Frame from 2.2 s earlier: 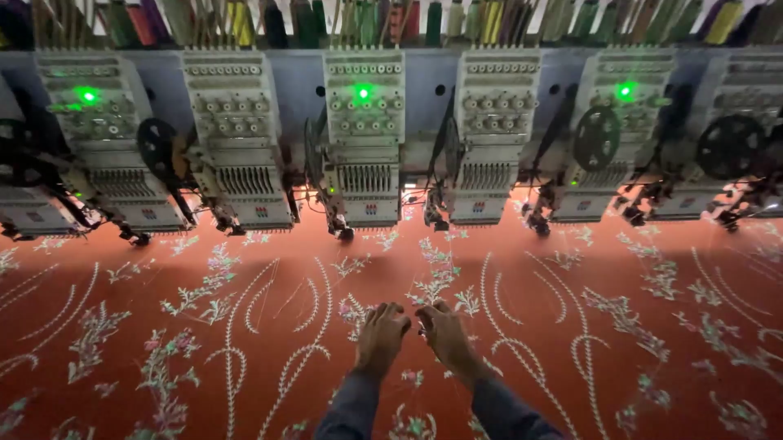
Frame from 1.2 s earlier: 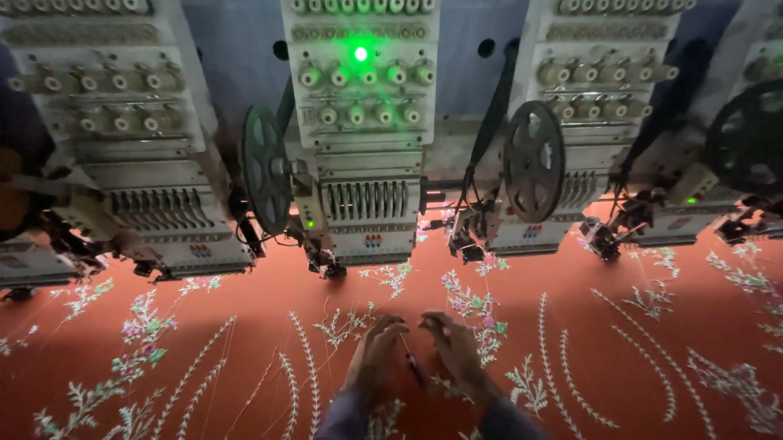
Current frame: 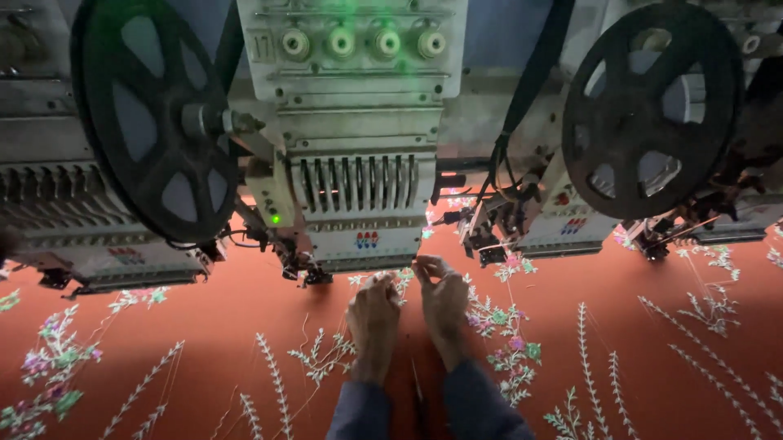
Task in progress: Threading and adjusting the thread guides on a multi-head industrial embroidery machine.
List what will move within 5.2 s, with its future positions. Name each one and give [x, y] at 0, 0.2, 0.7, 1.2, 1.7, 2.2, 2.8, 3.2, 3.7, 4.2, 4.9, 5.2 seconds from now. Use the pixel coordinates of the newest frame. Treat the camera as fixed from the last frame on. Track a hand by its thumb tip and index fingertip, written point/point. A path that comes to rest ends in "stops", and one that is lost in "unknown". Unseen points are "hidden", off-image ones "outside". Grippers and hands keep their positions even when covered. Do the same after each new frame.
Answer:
thin screwdriver with dark handle: [418, 391] [418, 391] [418, 391] [418, 391] [418, 391] [418, 391] [418, 391] [432, 353] [434, 299] stops
left hand: [389, 288]/[393, 279] [387, 289]/[390, 278] [390, 290]/[396, 278] [394, 290]/[400, 277] [394, 291]/[400, 278] [400, 286]/[401, 275] [393, 292]/[393, 295] [388, 296]/[392, 287] [390, 293]/[394, 287] [392, 291]/[395, 273] stops
right hand: [414, 263]/[417, 259] [412, 266]/[414, 260] [406, 268]/[408, 262] [405, 271]/[405, 262] [403, 272]/[404, 266] [403, 271]/[405, 264] [399, 340]/[412, 330] [423, 345]/[433, 353] [426, 302]/[419, 286] [424, 297]/[421, 282] [419, 292]/[418, 280] [423, 285]/[413, 285]

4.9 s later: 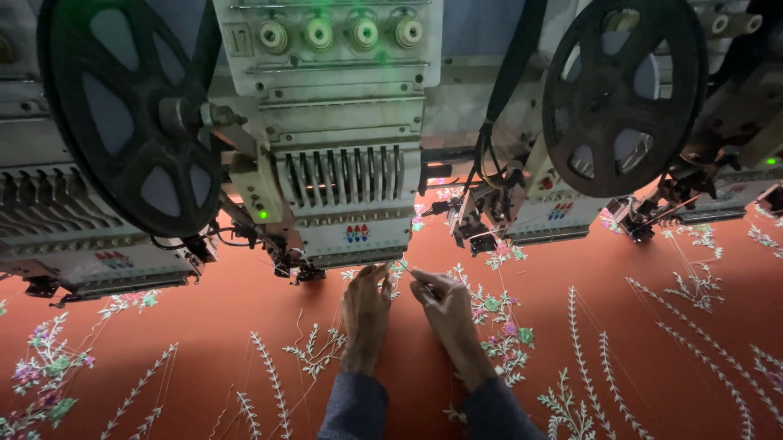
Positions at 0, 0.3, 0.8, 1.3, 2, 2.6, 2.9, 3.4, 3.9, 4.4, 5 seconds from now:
left hand: [387, 280]/[390, 266] [387, 279]/[391, 266] [387, 279]/[387, 263] [390, 278]/[389, 263] [399, 276]/[401, 273] [404, 284]/[402, 273] [411, 290]/[409, 284] [416, 303]/[418, 286] [411, 300]/[410, 297] [413, 310]/[404, 297] [398, 296]/[396, 293]
right hand: [412, 283]/[411, 271] [416, 275]/[407, 276] [414, 283]/[411, 266] [407, 283]/[410, 268] [420, 290]/[413, 268] [423, 291]/[414, 267] [418, 292]/[413, 268] [422, 299]/[415, 268] [427, 296]/[414, 268] stops

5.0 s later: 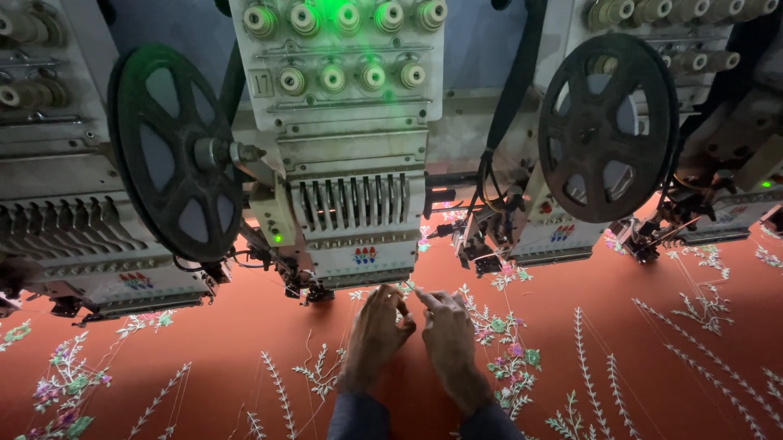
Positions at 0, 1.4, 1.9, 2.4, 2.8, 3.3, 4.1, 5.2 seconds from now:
thin screwdriver with dark handle: [423, 299] [389, 364] stops
left hand: [404, 317]/[402, 314] [408, 300]/[410, 304] [404, 307]/[408, 299] [398, 306]/[402, 297] [400, 308]/[403, 300] [399, 305]/[401, 299] [394, 305]/[396, 297] [389, 307]/[392, 293]
right hand: [429, 313]/[419, 288] [416, 303]/[421, 291] [419, 290]/[419, 288] [413, 293]/[414, 285] [415, 294]/[415, 286] [415, 294]/[415, 286] [415, 293]/[416, 288] [407, 279]/[410, 272]

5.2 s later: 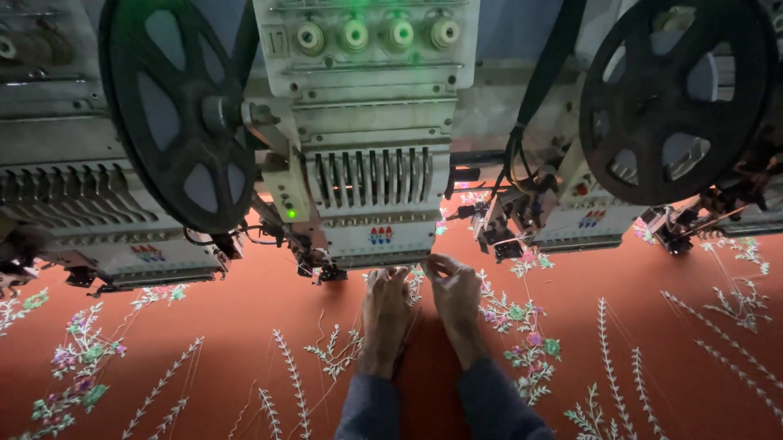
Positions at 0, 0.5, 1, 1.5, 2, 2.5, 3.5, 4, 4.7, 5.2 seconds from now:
right hand: [424, 262]/[427, 255] [421, 267]/[423, 261] [418, 269]/[418, 264] [421, 269]/[420, 261] [421, 274]/[419, 265] [416, 275]/[416, 268] [417, 265]/[414, 266] [420, 267]/[423, 259] [422, 270]/[431, 260] [424, 269]/[434, 257]

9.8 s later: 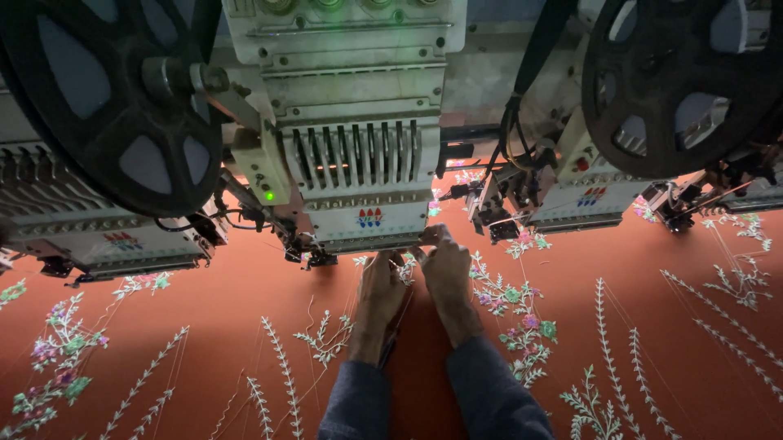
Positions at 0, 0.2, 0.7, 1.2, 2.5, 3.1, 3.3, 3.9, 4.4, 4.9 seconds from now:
thin screwdriver with dark handle: [393, 336] [393, 336] [393, 336] [393, 336] [393, 336] [393, 336] [393, 336] [393, 336] [393, 336] [428, 313]
left hand: [393, 274]/[401, 262] [394, 272]/[402, 261] [394, 272]/[403, 261] [391, 274]/[403, 256] [391, 276]/[403, 280] [392, 276]/[404, 285] [393, 277]/[406, 285] [395, 274]/[409, 282] [395, 273]/[415, 279] [397, 283]/[411, 284]
right hand: [409, 249]/[425, 238] [409, 249]/[425, 238] [410, 252]/[424, 239] [411, 256]/[424, 240] [411, 255]/[424, 243] [413, 256]/[422, 242] [413, 256]/[422, 241] [415, 256]/[425, 241] [411, 268]/[428, 263] [424, 292]/[433, 299]

